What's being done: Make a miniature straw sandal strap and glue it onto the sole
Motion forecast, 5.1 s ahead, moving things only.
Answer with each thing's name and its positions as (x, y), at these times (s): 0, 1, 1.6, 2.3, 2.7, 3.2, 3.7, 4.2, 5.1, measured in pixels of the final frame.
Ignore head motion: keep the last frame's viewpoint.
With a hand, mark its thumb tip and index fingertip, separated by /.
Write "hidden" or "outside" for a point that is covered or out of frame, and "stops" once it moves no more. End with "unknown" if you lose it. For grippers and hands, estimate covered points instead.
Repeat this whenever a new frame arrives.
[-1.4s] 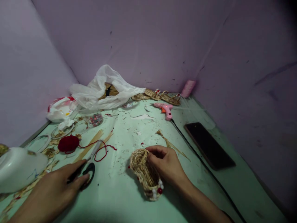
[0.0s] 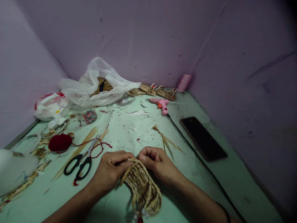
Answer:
miniature woven straw sandal with beads: (142, 186) (142, 182) (139, 173) (139, 164) (136, 161) (136, 162) (137, 162) (137, 161) (128, 176)
left hand: (134, 162)/(135, 169) (132, 160)/(133, 162) (130, 158)/(135, 157) (130, 148)/(135, 144) (122, 143)/(125, 135) (128, 149)/(130, 143) (129, 152)/(129, 149) (131, 155)/(128, 140) (133, 158)/(132, 147)
right hand: (137, 157)/(141, 162) (139, 152)/(138, 155) (140, 159)/(135, 155) (140, 152)/(140, 145) (137, 154)/(139, 145) (139, 152)/(141, 140) (140, 153)/(139, 143) (141, 151)/(143, 142) (130, 166)/(136, 155)

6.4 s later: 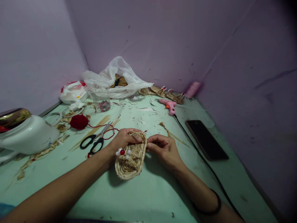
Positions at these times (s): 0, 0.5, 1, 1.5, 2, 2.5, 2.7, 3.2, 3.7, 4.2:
miniature woven straw sandal with beads: (132, 155) (132, 157) (134, 154) (141, 143) (145, 145) (146, 146) (143, 153) (146, 145) (140, 123) (145, 134)
left hand: (142, 142)/(144, 136) (143, 144)/(144, 136) (144, 140)/(143, 133) (138, 131)/(137, 126) (139, 131)/(136, 132) (139, 131)/(137, 129) (143, 133)/(142, 138) (133, 123)/(133, 122) (134, 132)/(134, 129) (142, 136)/(139, 140)
right hand: (145, 144)/(146, 144) (147, 146)/(149, 145) (147, 140)/(143, 138) (152, 134)/(151, 134) (151, 134)/(150, 134) (150, 133)/(150, 135) (145, 136)/(146, 136) (150, 133)/(149, 133) (159, 125)/(154, 125) (151, 132)/(146, 130)

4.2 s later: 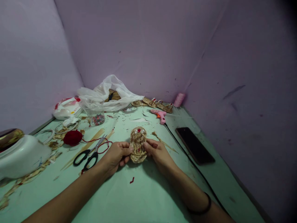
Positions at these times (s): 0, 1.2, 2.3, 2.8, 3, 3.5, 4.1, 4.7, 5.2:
miniature woven straw sandal with beads: (138, 145) (136, 141) (138, 138) (134, 138) (129, 138) (135, 151) (137, 156) stops
left hand: (136, 147)/(133, 152) (134, 154)/(138, 152) (134, 147)/(133, 140) (128, 146)/(127, 135) (124, 146)/(124, 136) (126, 151)/(135, 145) (130, 150)/(132, 149) (127, 150)/(133, 147) (130, 149)/(134, 148)
right hand: (143, 143)/(138, 141) (144, 146)/(141, 145) (143, 148)/(142, 147) (156, 142)/(156, 140) (178, 127)/(179, 126) (138, 139)/(136, 141) (136, 145)/(136, 148) (139, 145)/(138, 150) (139, 146)/(137, 150)

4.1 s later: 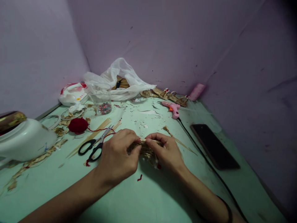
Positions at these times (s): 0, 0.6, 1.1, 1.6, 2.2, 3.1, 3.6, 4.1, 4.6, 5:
miniature woven straw sandal with beads: (148, 153) (148, 153) (148, 152) (148, 153) (145, 152) (149, 160) (140, 153) (140, 152) (137, 153) (141, 151)
left hand: (139, 145)/(141, 144) (136, 145)/(142, 142) (139, 144)/(143, 143) (139, 144)/(142, 144) (136, 144)/(142, 145) (142, 147)/(138, 153) (137, 144)/(138, 148) (136, 142)/(133, 147) (139, 144)/(135, 149) (132, 142)/(134, 143)
right hand: (147, 140)/(146, 143) (150, 140)/(148, 145) (150, 141)/(147, 146) (148, 142)/(145, 145) (149, 142)/(145, 146) (148, 147)/(145, 151) (148, 144)/(143, 147) (147, 144)/(143, 147) (142, 153)/(139, 150) (144, 143)/(142, 145)

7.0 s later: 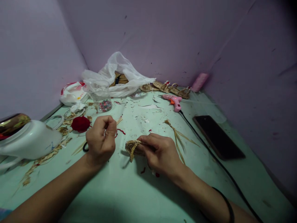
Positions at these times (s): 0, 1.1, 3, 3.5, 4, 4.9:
miniature woven straw sandal with beads: (137, 149) (143, 144) hidden (136, 134) (137, 136) (140, 137)
left hand: (115, 124)/(117, 126) (132, 139)/(135, 138) unknown
right hand: (141, 146)/(136, 144) (153, 132)/(149, 134) (193, 119)/(191, 123) unknown

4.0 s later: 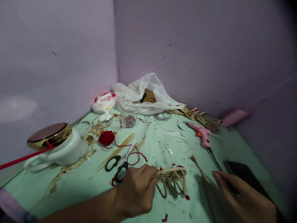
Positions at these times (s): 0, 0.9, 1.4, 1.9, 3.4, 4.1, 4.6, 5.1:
miniature woven straw sandal with beads: (169, 177) (169, 175) (167, 173) (164, 169) (163, 170) stops
pink hot glue gun: (202, 133) (202, 133) (213, 129) (230, 182) (202, 181) (202, 182) (200, 185) hidden
left hand: (154, 180)/(161, 178) (156, 177)/(160, 172) (153, 170)/(155, 170) (154, 167)/(153, 167) (155, 168)/(156, 169) (155, 170)/(157, 171) stops
right hand: (217, 179)/(218, 176) (224, 143)/(222, 146) (207, 141)/(203, 136) (223, 203)/(215, 195) (203, 196)/(201, 197) (202, 197)/(201, 198) (201, 200)/(206, 213) unknown

